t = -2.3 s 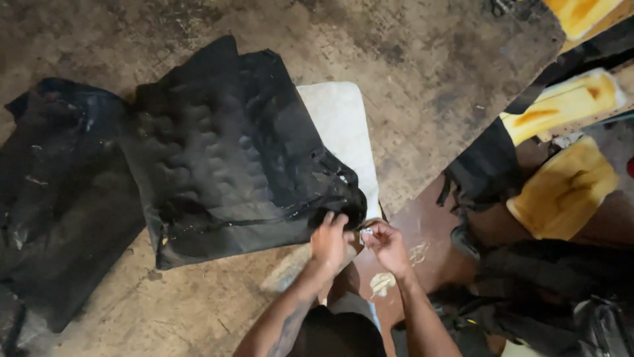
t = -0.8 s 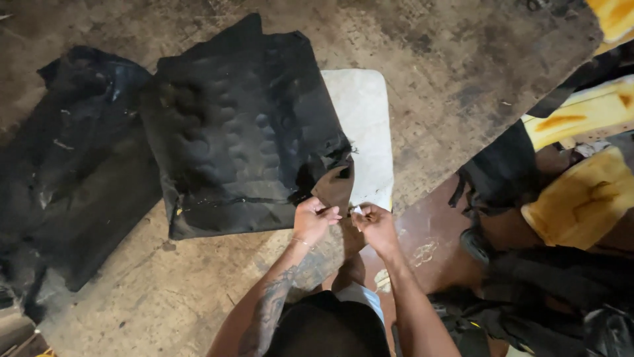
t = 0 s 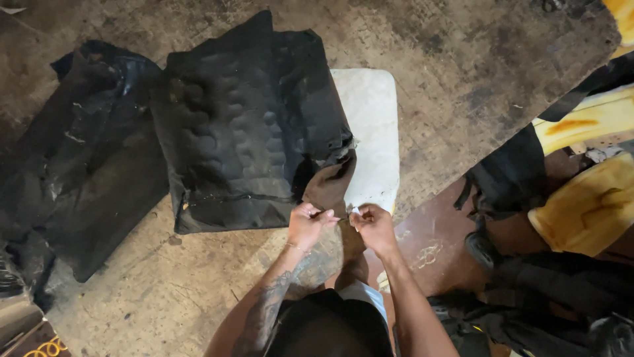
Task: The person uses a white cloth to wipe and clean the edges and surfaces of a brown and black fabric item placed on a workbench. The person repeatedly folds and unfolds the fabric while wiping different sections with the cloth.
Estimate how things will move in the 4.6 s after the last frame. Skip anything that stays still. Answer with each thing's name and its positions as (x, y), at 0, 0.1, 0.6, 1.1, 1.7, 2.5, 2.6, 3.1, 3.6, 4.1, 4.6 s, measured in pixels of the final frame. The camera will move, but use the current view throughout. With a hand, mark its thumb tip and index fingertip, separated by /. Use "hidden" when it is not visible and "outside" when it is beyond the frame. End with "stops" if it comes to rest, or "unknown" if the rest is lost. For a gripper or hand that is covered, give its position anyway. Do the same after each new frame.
black seat cover with brown lining: (253, 129) (253, 128) (250, 127) (254, 132) (252, 143) (252, 143) (256, 142) (257, 133) (253, 123) stops
small white cloth: (355, 210) (353, 215) (349, 210) (366, 233) (354, 232) (360, 232) (375, 238) (392, 229) (346, 220) (339, 222) (335, 221)
left hand: (331, 209)/(326, 213) (324, 209)/(319, 209) (322, 213)/(319, 209) (334, 225)/(331, 231) (348, 231)/(349, 230) (353, 230)/(353, 234) (364, 231)/(363, 231) (339, 213)/(331, 221) (320, 220)/(316, 223) (319, 223)/(315, 227) (315, 228)/(310, 231)
right hand: (353, 213)/(358, 215) (351, 217)/(358, 217) (347, 215)/(353, 217) (363, 231)/(368, 227) (352, 238)/(355, 226) (358, 235)/(362, 235) (383, 233)/(387, 234) (396, 228)/(396, 223) (342, 221)/(348, 221) (336, 222)/(342, 223) (333, 224)/(340, 225)

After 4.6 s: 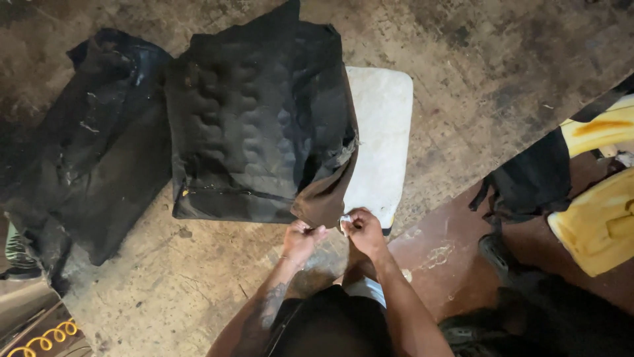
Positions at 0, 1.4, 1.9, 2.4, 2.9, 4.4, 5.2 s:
black seat cover with brown lining: (260, 117) (251, 119) (266, 129) (288, 143) (285, 141) (280, 134) (277, 135)
white foam pad: (381, 141) (381, 141) (384, 131) (400, 148) stops
small white cloth: (345, 220) (349, 230) (370, 233) (392, 236) (361, 196) (373, 228) (372, 233)
left hand: (324, 226)/(319, 228) (294, 220)/(286, 224) (332, 229)/(335, 230) (353, 215)/(353, 211) (356, 221)/(363, 234) (358, 228)/(361, 223) (328, 229)/(332, 225)
right hand: (342, 223)/(349, 224) (352, 229)/(358, 228) (399, 214)/(403, 214) (393, 238)/(392, 234) (362, 199)/(364, 195) (367, 226)/(371, 220) (367, 228)/(369, 222)

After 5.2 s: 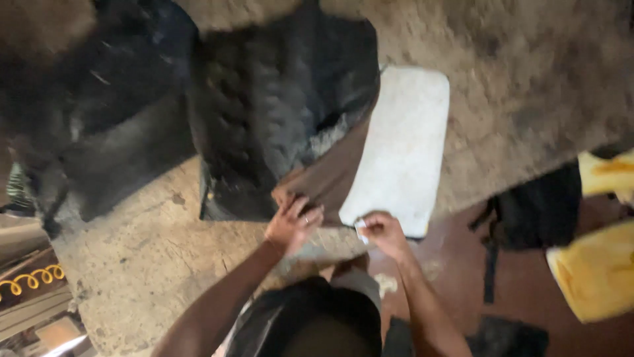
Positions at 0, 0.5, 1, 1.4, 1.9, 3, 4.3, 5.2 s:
black seat cover with brown lining: (282, 114) (277, 114) (277, 115) (276, 111) (275, 112) (265, 113) (270, 113) (291, 123)
white foam pad: (401, 149) (401, 149) (401, 149) (401, 149) (401, 149) (401, 149) (394, 154) (417, 143)
small white cloth: (362, 230) (347, 223) (348, 225) (340, 221) (334, 222) (332, 226) (385, 229) (370, 217)
left hand: (317, 217)/(322, 214) (319, 218)/(323, 216) (299, 220)/(303, 218) (300, 221)/(306, 217) (288, 220)/(296, 216) (271, 219)/(279, 213) (327, 227)/(313, 229) (353, 220)/(347, 223)
right hand: (358, 224)/(361, 219) (345, 222)/(351, 217) (343, 222)/(347, 217) (335, 222)/(339, 219) (332, 222)/(338, 218) (329, 224)/(333, 219) (382, 231)/(383, 230) (368, 214)/(373, 213)

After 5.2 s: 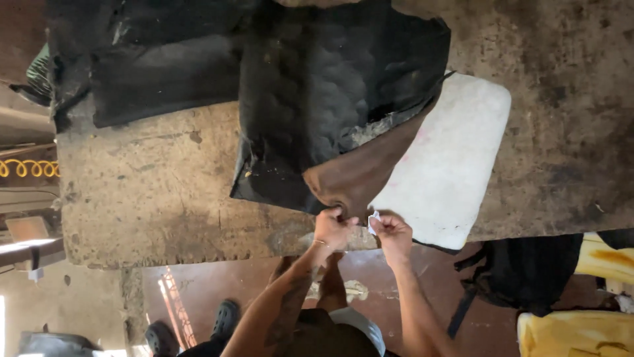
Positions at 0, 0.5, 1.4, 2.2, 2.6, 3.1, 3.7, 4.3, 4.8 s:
white foam pad: (448, 164) (448, 164) (448, 164) (448, 164) (448, 164) (448, 164) (448, 164) (448, 164) (425, 171)
small white cloth: (373, 221) (366, 224) (355, 228) (350, 221) (353, 220) (348, 217) (342, 215) (337, 216) (396, 222)
left hand: (355, 218)/(348, 219) (349, 216)/(343, 224) (333, 213)/(326, 219) (326, 208)/(324, 208) (321, 209)/(318, 210) (317, 207)/(314, 211) (312, 207)/(303, 213) (303, 205)/(298, 210) (324, 212)/(300, 206)
right hand: (372, 218)/(377, 219) (362, 221)/(366, 222) (355, 224)/(356, 223) (348, 219)/(352, 220) (354, 222)/(357, 219) (345, 213)/(348, 213) (341, 214)/(346, 214) (334, 216)/(341, 214) (405, 230)/(405, 230)

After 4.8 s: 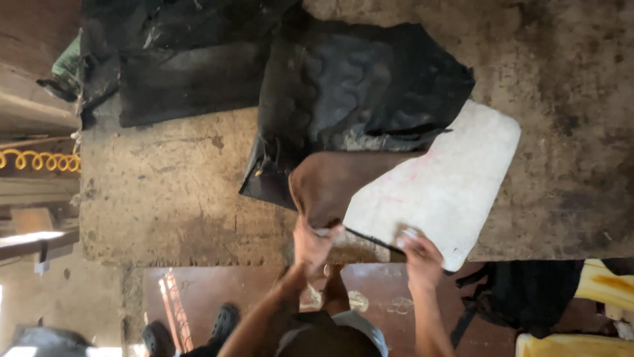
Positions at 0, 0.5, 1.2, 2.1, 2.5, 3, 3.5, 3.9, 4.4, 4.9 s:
black seat cover with brown lining: (349, 114) (354, 128) (355, 125) (353, 126) (359, 121) (356, 124) (356, 123) stops
white foam pad: (441, 188) (464, 171) stops
small white cloth: (408, 236) (496, 247) (396, 227) (378, 231) (373, 235) (369, 229) (387, 230) (362, 228) (357, 229) (355, 230)
left hand: (342, 223)/(317, 216) (377, 236)/(367, 230) (367, 226)/(359, 226) (352, 225)/(351, 231) (340, 231)/(343, 229) (336, 221)/(336, 225) (363, 236)/(343, 237) (348, 224)/(340, 232) (341, 225)/(338, 229) (327, 223)/(321, 229)
right hand: (417, 245)/(417, 245) (514, 257)/(512, 254) (395, 229)/(398, 227) (377, 229)/(382, 227) (371, 234)/(375, 230) (369, 228)/(374, 226) (382, 231)/(388, 228) (360, 227)/(366, 226) (357, 232)/(359, 228) (352, 232)/(356, 228)

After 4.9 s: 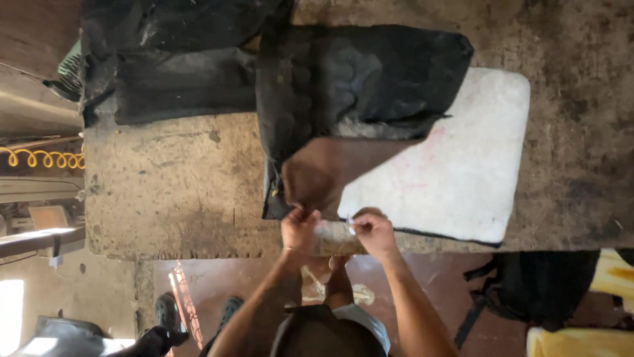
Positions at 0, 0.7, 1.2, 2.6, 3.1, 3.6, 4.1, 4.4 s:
white foam pad: (456, 164) (456, 164) (456, 164) (435, 172) (459, 151) stops
small white cloth: (351, 224) (360, 225) (336, 225) (378, 219) (392, 212) (353, 225) (348, 225) (347, 223)
left hand: (321, 217)/(316, 224) (317, 217)/(307, 212) (316, 218)/(312, 220) (314, 221)/(298, 214) (353, 227)/(343, 234) (340, 222)/(338, 231) (333, 222)/(327, 220) (328, 220)/(322, 220)
right hand: (348, 226)/(352, 222) (358, 225)/(363, 220) (337, 220)/(340, 219) (385, 224)/(382, 224) (404, 213)/(409, 214) (349, 224)/(354, 221) (351, 224)/(351, 221) (348, 227)/(349, 224)

